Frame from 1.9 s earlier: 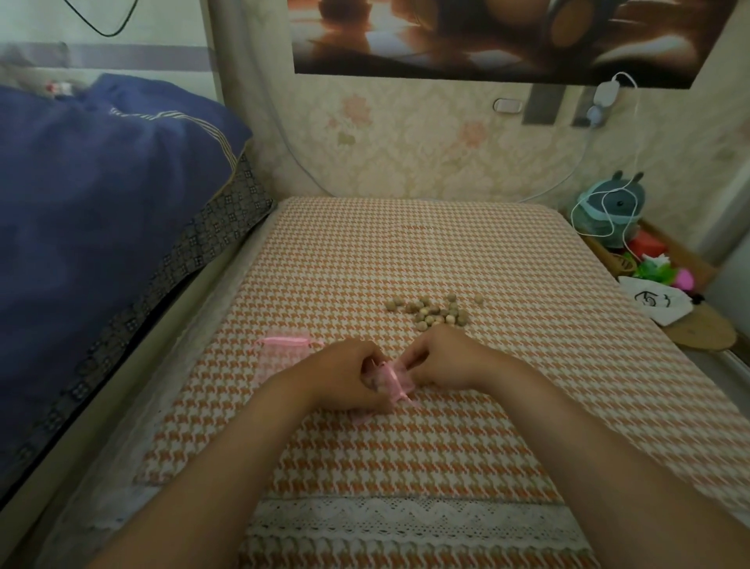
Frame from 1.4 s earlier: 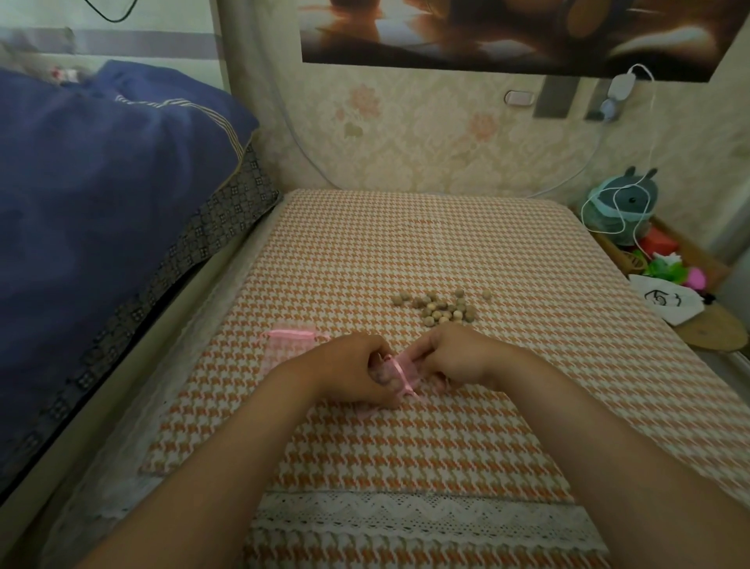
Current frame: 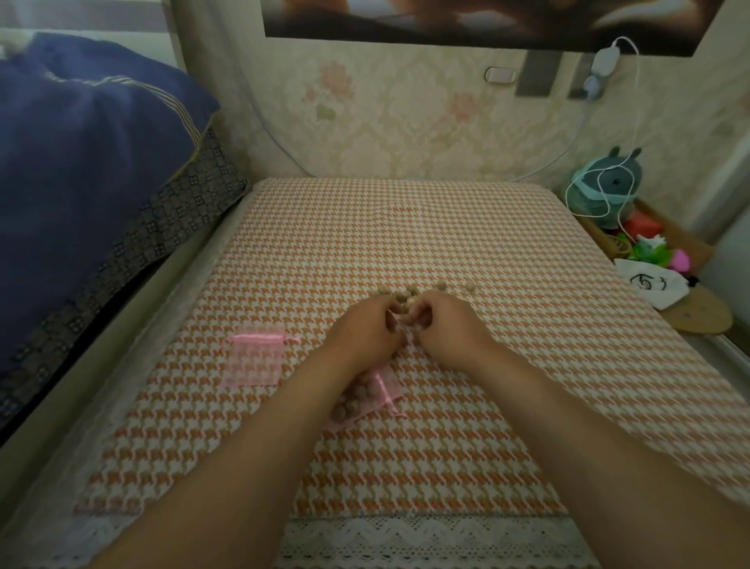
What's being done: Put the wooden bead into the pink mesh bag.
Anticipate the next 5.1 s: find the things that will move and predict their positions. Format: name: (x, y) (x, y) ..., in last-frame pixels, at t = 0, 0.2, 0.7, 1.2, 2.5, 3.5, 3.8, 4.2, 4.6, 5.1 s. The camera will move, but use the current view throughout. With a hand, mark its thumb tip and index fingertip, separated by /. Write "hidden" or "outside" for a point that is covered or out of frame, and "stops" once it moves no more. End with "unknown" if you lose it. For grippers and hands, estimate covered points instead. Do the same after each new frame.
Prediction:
pink mesh drawstring bag: (366, 397) (366, 397) (366, 397) (364, 399) (361, 395) (361, 395) (361, 395) (374, 385) (365, 369) (386, 358)
left hand: (402, 330)/(401, 312) (403, 331)/(409, 315) (402, 321)/(402, 316) (397, 375)/(378, 337) (407, 320)/(398, 330) (413, 309)/(408, 312) (396, 315)/(396, 326) (392, 417)/(370, 384) (378, 389)/(365, 368) (373, 325)/(391, 332)
right hand: (423, 329)/(408, 323) (424, 329)/(405, 326) (404, 321)/(402, 311) (399, 340)/(401, 338) (430, 319)/(415, 320) (414, 319)/(409, 307) (403, 331)/(401, 320) (392, 369)/(389, 370) (365, 356)/(364, 375) (390, 338)/(384, 344)

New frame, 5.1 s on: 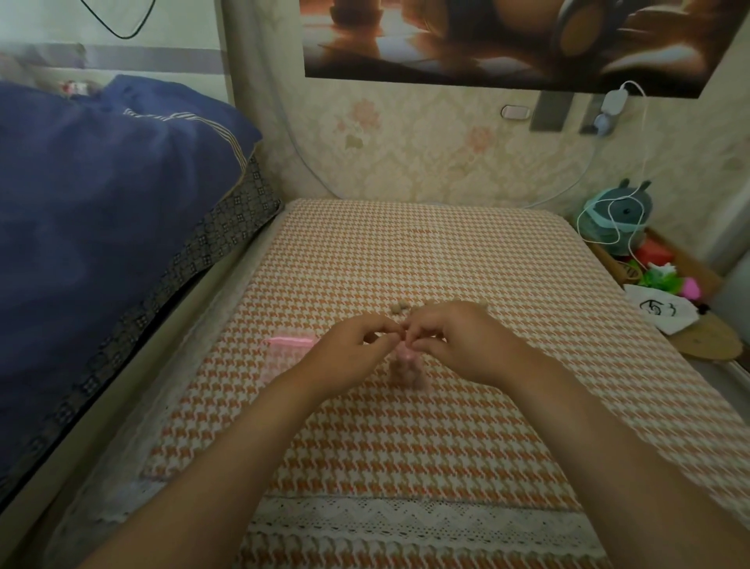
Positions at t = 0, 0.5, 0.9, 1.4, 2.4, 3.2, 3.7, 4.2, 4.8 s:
pink mesh drawstring bag: (405, 363) (399, 350) (398, 351) (395, 354) (399, 349) (397, 351) (394, 351) (384, 352) (385, 352)
left hand: (396, 331)/(412, 338) (385, 320)/(392, 332) (384, 325)/(400, 325) (385, 325)/(400, 328) (389, 320)/(404, 312) (390, 321)/(399, 314) (386, 320)/(389, 325) (378, 319)/(384, 324) (377, 318)/(382, 328)
right hand: (410, 344)/(405, 349) (463, 325)/(454, 319) (443, 332)/(444, 333) (395, 323)/(392, 317) (431, 323)/(431, 324) (458, 298)/(451, 292) (462, 324)/(457, 316) (417, 297)/(411, 278) (426, 303)/(418, 292)

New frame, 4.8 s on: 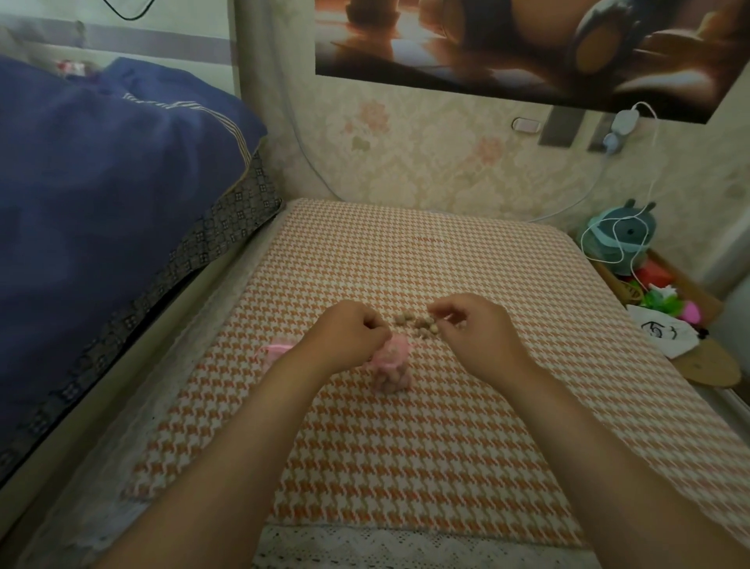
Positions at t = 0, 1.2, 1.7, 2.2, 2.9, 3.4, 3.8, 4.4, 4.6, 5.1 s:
pink mesh drawstring bag: (390, 366) (392, 366) (391, 369) (394, 360) (399, 360) (404, 372) stops
left hand: (384, 330)/(389, 342) (391, 333)/(394, 343) (387, 327)/(388, 344) (405, 377)/(396, 341) (384, 345)/(389, 344) (385, 341)/(396, 338) (399, 347)/(408, 339) (393, 336)/(402, 341) (391, 336)/(403, 341) (389, 341)/(401, 341)
right hand: (437, 318)/(428, 306) (419, 311)/(418, 305) (395, 338)/(389, 334) (413, 343)/(410, 345) (421, 344)/(422, 347) (411, 358)/(398, 348) (415, 359)/(394, 358) (465, 336)/(449, 318) (433, 340)/(413, 323) (414, 305)/(410, 295)

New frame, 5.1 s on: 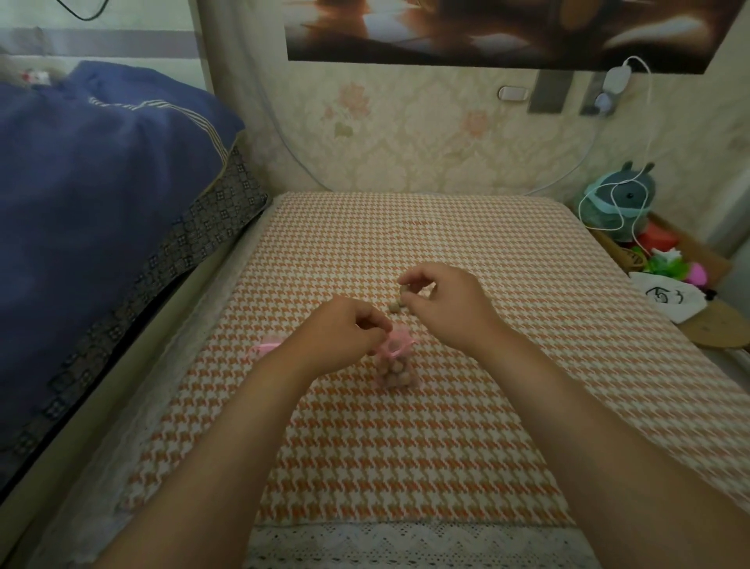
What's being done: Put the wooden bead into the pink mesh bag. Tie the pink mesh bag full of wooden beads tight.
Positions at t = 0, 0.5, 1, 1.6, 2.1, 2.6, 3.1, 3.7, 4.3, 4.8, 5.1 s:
pink mesh drawstring bag: (396, 363) (394, 363) (396, 363) (399, 367) (398, 338) (403, 311) (375, 336) (371, 347) (354, 330) (321, 335) (316, 335)
pink mesh drawstring bag: (266, 351) (266, 351) (266, 351) (266, 351) (266, 351) (266, 351) (266, 351) (266, 351) (266, 351) (266, 351) (248, 372)
left hand: (380, 331)/(392, 329) (381, 335)/(391, 333) (389, 362)/(390, 342) (367, 338)/(359, 358) (342, 312)/(348, 331) (353, 295)/(341, 302) (349, 295)/(347, 310) (362, 342)/(344, 330) (332, 314)/(328, 332) (300, 317)/(301, 307) (257, 350)/(251, 330)
right hand: (403, 291)/(399, 281) (413, 320)/(395, 307) (413, 347)/(407, 338) (435, 353)/(434, 358) (452, 327)/(449, 341) (452, 295)/(430, 299) (420, 322)/(407, 297) (374, 330)/(374, 338) (370, 307)/(367, 321) (327, 321)/(332, 319) (329, 319)/(324, 307)

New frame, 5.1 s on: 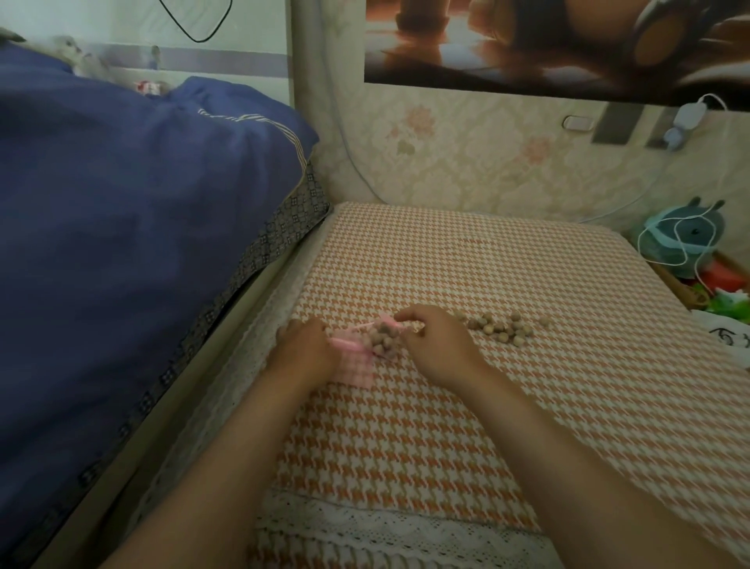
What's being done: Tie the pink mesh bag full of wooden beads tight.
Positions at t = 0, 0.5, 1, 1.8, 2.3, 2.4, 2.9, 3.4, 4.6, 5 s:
pink mesh drawstring bag: (353, 361) (368, 351) (451, 373) (501, 389) (497, 366) (496, 366) (496, 373) (487, 358) (470, 400) (470, 400)
left hand: (330, 345)/(322, 326) (342, 350)/(346, 350) (430, 350)/(430, 326) (482, 336)/(475, 362) (478, 334)/(487, 332) (481, 332)/(489, 330) (483, 340)/(493, 338) (503, 377)/(463, 317) (475, 325)/(464, 295) (501, 342)/(485, 303)
right hand: (402, 324)/(396, 312) (379, 332)/(383, 303) (450, 349)/(447, 337) (507, 331)/(500, 341) (498, 331)/(501, 327) (496, 315)/(498, 314) (492, 334)/(485, 337) (487, 347)/(480, 354) (531, 334)/(530, 317) (499, 338)/(505, 300)

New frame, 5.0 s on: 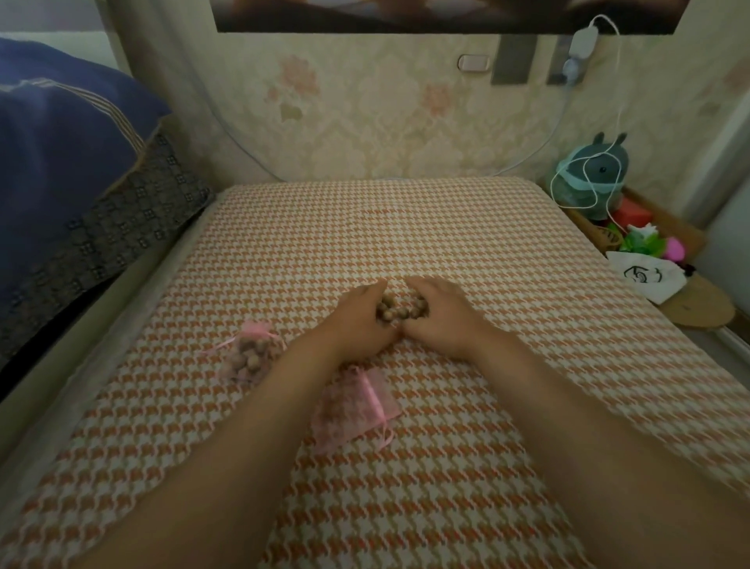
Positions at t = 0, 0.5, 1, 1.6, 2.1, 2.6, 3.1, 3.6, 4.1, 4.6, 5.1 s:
pink mesh drawstring bag: (354, 408) (354, 408) (354, 408) (376, 424) (380, 416) (365, 429) (360, 418) (364, 412) (379, 397) (383, 383) (387, 385)
pile of wooden beads: (402, 309) (430, 342) (431, 370) (438, 387) (438, 387) (438, 387) (438, 387) (438, 387) (438, 387) (438, 387) hidden
left hand: (402, 328)/(385, 284) (409, 357)/(435, 318) (393, 366)/(397, 317) (379, 379)/(385, 343) (417, 412)/(372, 403) (368, 381)/(376, 380) (371, 382)/(378, 382) (378, 364)/(383, 352) (401, 423)/(389, 400) (399, 405)/(393, 363) (406, 405)/(401, 378)
right hand: (401, 324)/(408, 276) (419, 351)/(410, 322) (398, 374)/(409, 304) (414, 375)/(404, 357) (414, 366)/(409, 349) (412, 362)/(402, 354) (382, 381)/(385, 375) (386, 380)/(378, 380) (374, 377)/(376, 393) (437, 409)/(429, 394) (408, 377)/(405, 356)

